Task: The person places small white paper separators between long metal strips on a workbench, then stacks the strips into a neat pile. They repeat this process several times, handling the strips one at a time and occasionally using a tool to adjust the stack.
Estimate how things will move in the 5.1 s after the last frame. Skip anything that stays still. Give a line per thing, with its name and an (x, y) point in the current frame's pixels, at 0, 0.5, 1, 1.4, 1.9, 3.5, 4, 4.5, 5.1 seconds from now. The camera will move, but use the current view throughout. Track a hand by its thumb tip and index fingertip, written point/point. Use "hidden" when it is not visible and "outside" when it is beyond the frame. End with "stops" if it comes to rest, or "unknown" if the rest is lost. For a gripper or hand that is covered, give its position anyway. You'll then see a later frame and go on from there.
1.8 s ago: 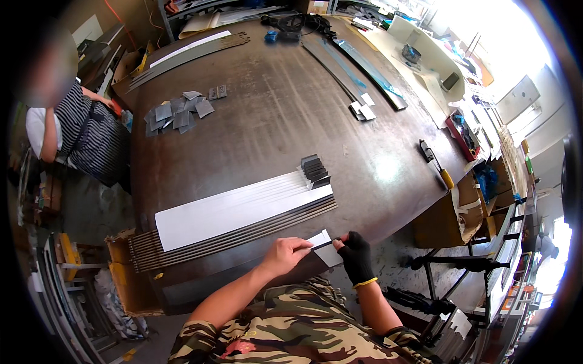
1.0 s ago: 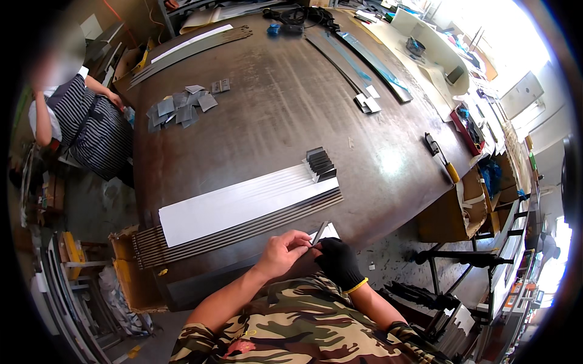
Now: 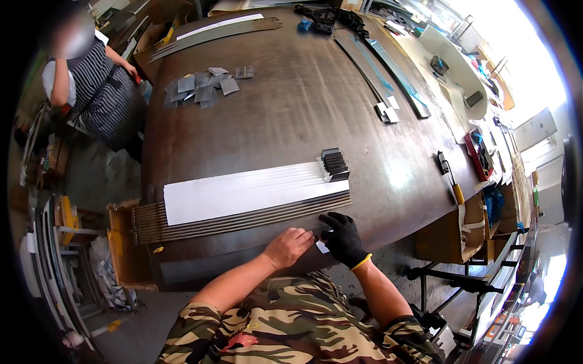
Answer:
long strip with white and dark faces: (246, 258) (248, 257) (250, 256) (249, 256) (244, 256) (258, 211) (256, 210) stops
left hand: (304, 248)/(312, 238) (304, 249)/(315, 242) (306, 254)/(314, 243) (301, 251)/(316, 242) (297, 249)/(304, 237) (172, 227)/(168, 223) (168, 228)/(163, 225) stops
right hand: (324, 239)/(321, 233) (321, 258)/(322, 248) (344, 250)/(351, 232) (348, 238)/(344, 215) (349, 240)/(334, 219) (355, 189)/(356, 190) (355, 199)/(354, 194) (354, 200)/(353, 195) (351, 193)/(355, 195)

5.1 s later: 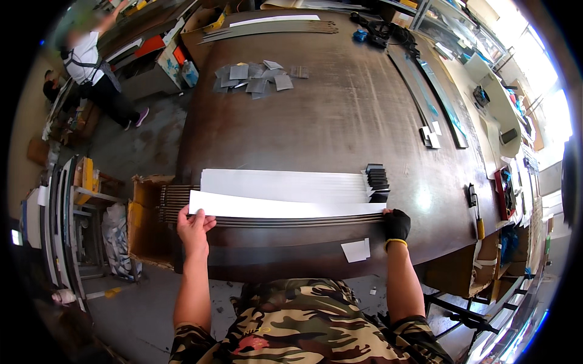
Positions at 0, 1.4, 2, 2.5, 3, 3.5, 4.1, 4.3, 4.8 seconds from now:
left hand: (200, 210)/(195, 205) (205, 212)/(201, 210) (206, 213)/(202, 210) (184, 210)/(179, 213) (320, 255)/(325, 243) (324, 251)/(326, 243) (342, 243)/(342, 239) (342, 247)/(343, 242) (342, 259)/(348, 251)
right hand: (385, 210)/(387, 212) (386, 209)/(388, 212) (387, 210)/(389, 213) (400, 218)/(400, 220) (355, 255)/(367, 246) (363, 254)/(371, 249) (367, 258)/(380, 252) (360, 261)/(371, 257) (349, 262)/(355, 259)

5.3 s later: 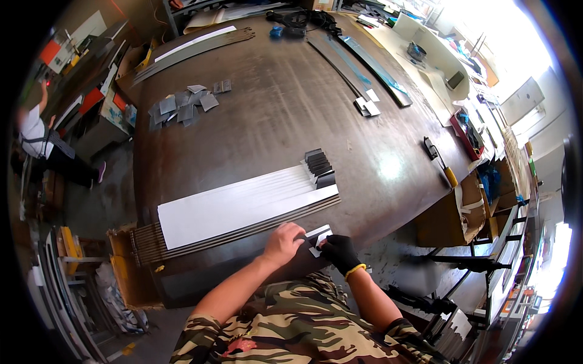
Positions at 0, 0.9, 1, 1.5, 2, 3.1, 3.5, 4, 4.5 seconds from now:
long strip with white and dark faces: (246, 265) (248, 266) (247, 267) (246, 268) (247, 265) (250, 230) (257, 221) (252, 223) (251, 224)
left hand: (301, 242)/(303, 235) (303, 252)/(312, 243) (303, 253)/(313, 244) (303, 257)/(311, 245) (300, 256)/(311, 246) (160, 263)/(161, 259) (172, 246)/(165, 244) (167, 250)/(159, 248) (165, 251)/(158, 248)
right hand: (321, 245)/(321, 247) (324, 250)/(321, 245) (322, 251)/(320, 246) (328, 256)/(332, 238) (354, 233)/(349, 214) (348, 195)/(348, 191) (348, 189)/(348, 191) (346, 198)/(344, 195) (346, 199)/(344, 197)

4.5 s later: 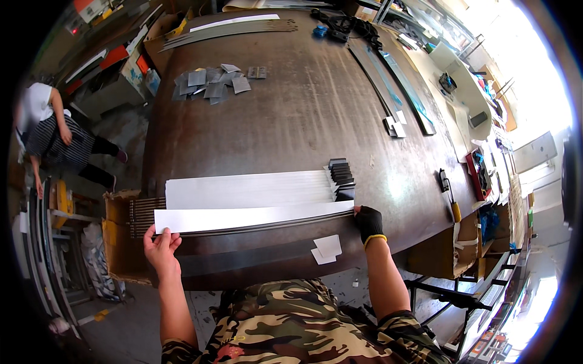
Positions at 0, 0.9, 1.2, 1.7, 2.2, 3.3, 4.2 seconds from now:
left hand: (165, 229)/(158, 225) (173, 230)/(167, 227) (174, 230)/(169, 228) (172, 229)/(166, 226) (167, 226)/(161, 223) (171, 231)/(165, 229) (234, 248)/(230, 238)
right hand: (355, 211)/(353, 209) (355, 205)/(358, 208) (356, 205)/(359, 208) (356, 205)/(360, 209) (355, 206)/(359, 209) (355, 205)/(357, 209) (339, 254)/(348, 245)

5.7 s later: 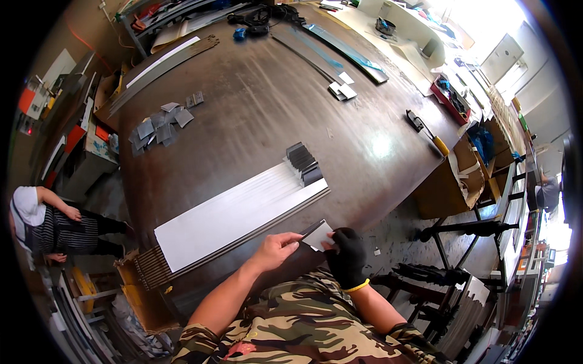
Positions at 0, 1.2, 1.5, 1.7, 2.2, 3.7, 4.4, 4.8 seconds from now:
long strip with white and dark faces: (246, 271) (249, 274) (249, 274) (249, 275) (251, 274) (227, 262) (245, 229) (247, 232)
left hand: (298, 246)/(302, 239) (296, 244)/(298, 236) (300, 255)/(305, 246) (299, 256)/(304, 245) (300, 257)/(309, 245) (246, 284)/(251, 273) (170, 272)/(166, 270) (174, 274)/(168, 274)
right hand: (326, 244)/(333, 233) (319, 242)/(321, 242) (319, 239)/(316, 231) (317, 238)/(310, 232) (315, 258)/(314, 247) (316, 215)/(325, 216) (336, 176)/(338, 176) (337, 184)/(337, 184)

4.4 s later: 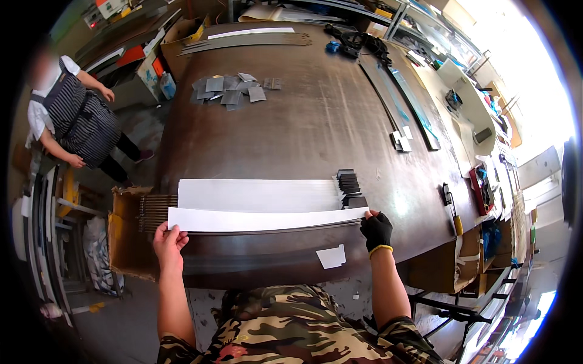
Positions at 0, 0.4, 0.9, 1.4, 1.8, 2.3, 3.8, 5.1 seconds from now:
left hand: (175, 226)/(171, 223) (178, 230)/(171, 227) (175, 230)/(167, 227) (170, 227)/(166, 223) (178, 229)/(173, 226) (184, 230)/(179, 229) (304, 262)/(305, 250) (314, 263)/(321, 256)
right hand: (367, 211)/(368, 213) (363, 219)/(362, 219) (361, 225)/(359, 221) (360, 219)/(362, 222) (361, 219)/(363, 221) (363, 219)/(365, 221) (337, 265)/(345, 257) (319, 266)/(322, 264)

